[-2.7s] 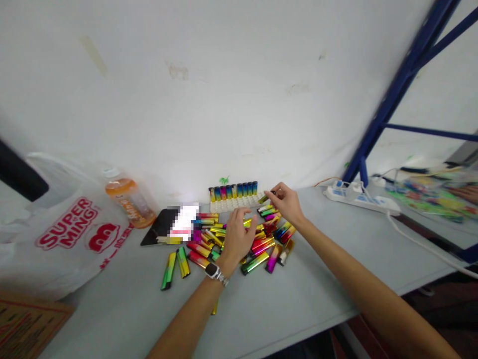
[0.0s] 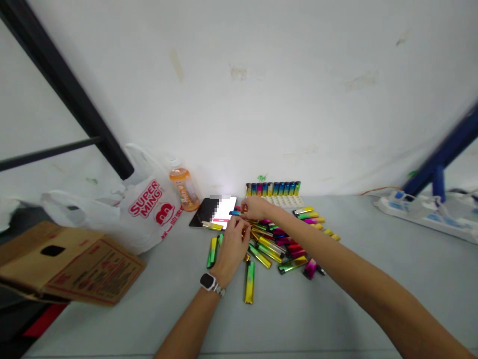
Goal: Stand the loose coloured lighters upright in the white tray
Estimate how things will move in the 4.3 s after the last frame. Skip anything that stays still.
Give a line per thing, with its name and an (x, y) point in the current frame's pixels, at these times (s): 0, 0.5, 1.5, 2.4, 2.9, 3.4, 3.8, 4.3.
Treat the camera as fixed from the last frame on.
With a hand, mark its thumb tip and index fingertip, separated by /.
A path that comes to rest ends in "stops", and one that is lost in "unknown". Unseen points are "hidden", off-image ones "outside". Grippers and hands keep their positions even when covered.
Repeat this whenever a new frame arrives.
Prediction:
blue and yellow lighter: (238, 213) (254, 206) (262, 223) (263, 226) (263, 227) (264, 226) (268, 228) (265, 215)
left hand: (248, 228)/(251, 229) (251, 217)/(250, 216) (272, 217)/(268, 229) (272, 220)/(269, 234) (272, 220)/(269, 234) (272, 221)/(271, 233) (265, 217)/(265, 237) unknown
right hand: (243, 216)/(244, 214) (257, 216)/(260, 214) (278, 218)/(278, 227) (276, 221)/(274, 227) (276, 221)/(274, 227) (275, 222)/(273, 227) (269, 233)/(264, 226) (268, 210)/(274, 211)

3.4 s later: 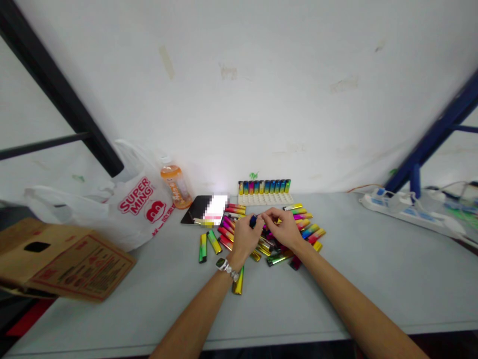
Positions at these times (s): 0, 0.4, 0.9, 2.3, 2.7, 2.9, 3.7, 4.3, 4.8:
blue and yellow lighter: (252, 221) (256, 222) (253, 210) (239, 191) stops
red and gold lighter: (237, 206) (237, 206) (237, 206) (237, 206) (237, 206) (237, 206) (235, 200) (248, 210) (249, 213)
right hand: (264, 217)/(262, 222) (257, 227)/(252, 220) (257, 206)/(262, 207) (238, 187)/(240, 189) (240, 192)/(239, 181) (240, 197)/(236, 184) (235, 206)/(239, 206) (252, 218)/(251, 217) (265, 214)/(263, 220)

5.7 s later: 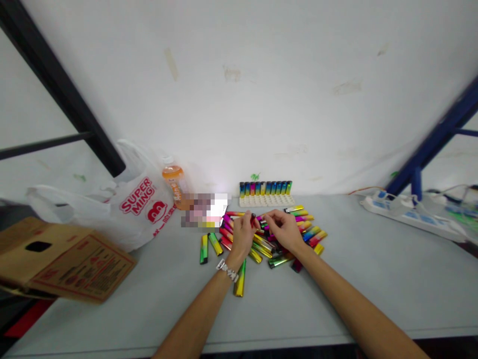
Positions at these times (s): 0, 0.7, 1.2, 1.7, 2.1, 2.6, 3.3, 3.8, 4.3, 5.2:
red and gold lighter: (252, 219) (252, 221) (251, 220) (254, 217) (252, 186) (247, 190) stops
red and gold lighter: (234, 213) (234, 213) (234, 213) (234, 213) (234, 213) (234, 213) (234, 213) (232, 212) (244, 204) (252, 221)
left hand: (252, 213)/(258, 228) (251, 216)/(255, 229) (249, 209)/(254, 227) (239, 209)/(256, 222) (249, 218)/(248, 236) (254, 221)/(249, 237) (242, 228)/(241, 240) (239, 231)/(237, 242) (242, 211)/(239, 211) (262, 216)/(257, 231)
right hand: (266, 218)/(263, 222) (265, 218)/(263, 222) (263, 219)/(261, 215) (260, 213)/(258, 210) (251, 186)/(251, 183) (247, 188)/(244, 187) (249, 199)/(242, 190) (242, 217)/(241, 213) (251, 214)/(252, 211) (271, 211)/(278, 224)

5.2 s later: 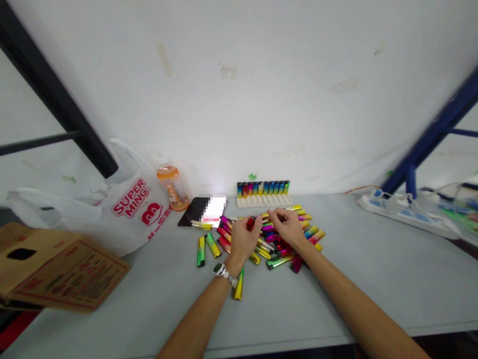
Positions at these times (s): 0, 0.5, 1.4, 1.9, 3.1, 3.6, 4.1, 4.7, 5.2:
red and gold lighter: (250, 223) (251, 223) (252, 223) (257, 221) (250, 189) stops
silver and gold lighter: hidden hidden hidden hidden (242, 217) (242, 217) (235, 216) (234, 208) (251, 204)
right hand: (269, 212)/(276, 225) (269, 212)/(275, 226) (268, 214)/(276, 227) (263, 229)/(256, 216) (246, 187)/(250, 187) (251, 190)/(250, 187) (241, 216)/(241, 215) (241, 214)/(242, 213) (257, 213)/(257, 214)

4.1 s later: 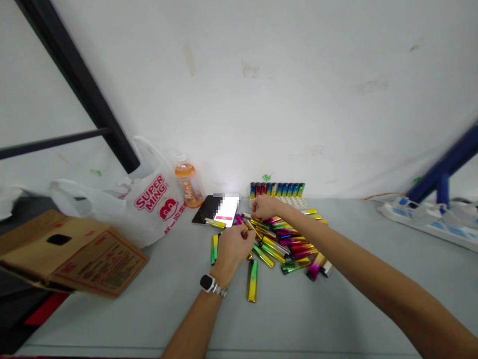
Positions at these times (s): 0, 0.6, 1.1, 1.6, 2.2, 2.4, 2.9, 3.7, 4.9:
silver and gold lighter: (250, 215) (251, 207) (271, 205) (274, 221) (274, 221) (273, 220) (273, 222) (276, 222) (273, 190)
left hand: (249, 232)/(246, 243) (249, 221)/(248, 232) (274, 205)/(274, 207) (270, 208)/(278, 229) (269, 217)/(275, 229) (269, 210)/(273, 227) (270, 213)/(275, 230) (262, 210)/(273, 231) (262, 211)/(270, 221)
right hand: (255, 216)/(255, 215) (255, 214)/(256, 213) (275, 214)/(273, 215) (286, 214)/(288, 227) (283, 216)/(288, 231) (283, 216)/(287, 231) (283, 217)/(289, 232) (273, 225)/(271, 220) (272, 187)/(270, 186)

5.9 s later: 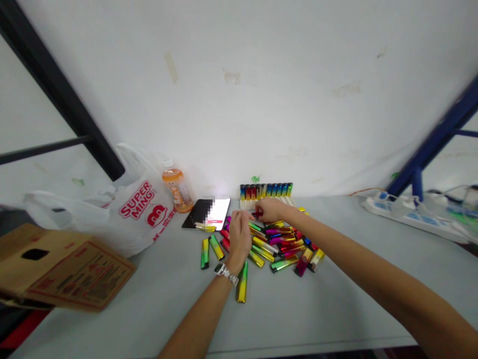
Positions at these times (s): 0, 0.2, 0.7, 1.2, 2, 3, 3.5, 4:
magenta and gold lighter: (258, 212) (261, 206) (267, 217) (259, 226) (258, 226) (259, 226) (266, 228) (263, 226)
left hand: (244, 213)/(253, 220) (244, 212)/(250, 215) (259, 214)/(266, 225) (265, 220)/(263, 232) (265, 221)/(261, 233) (265, 222)/(263, 232) (259, 217)/(260, 238) (249, 212)/(263, 229)
right hand: (261, 218)/(259, 215) (260, 211)/(259, 211) (263, 224)/(263, 227) (275, 221)/(272, 223) (271, 226)/(269, 230) (271, 228)/(268, 230) (267, 234)/(260, 224) (263, 232)/(260, 225)

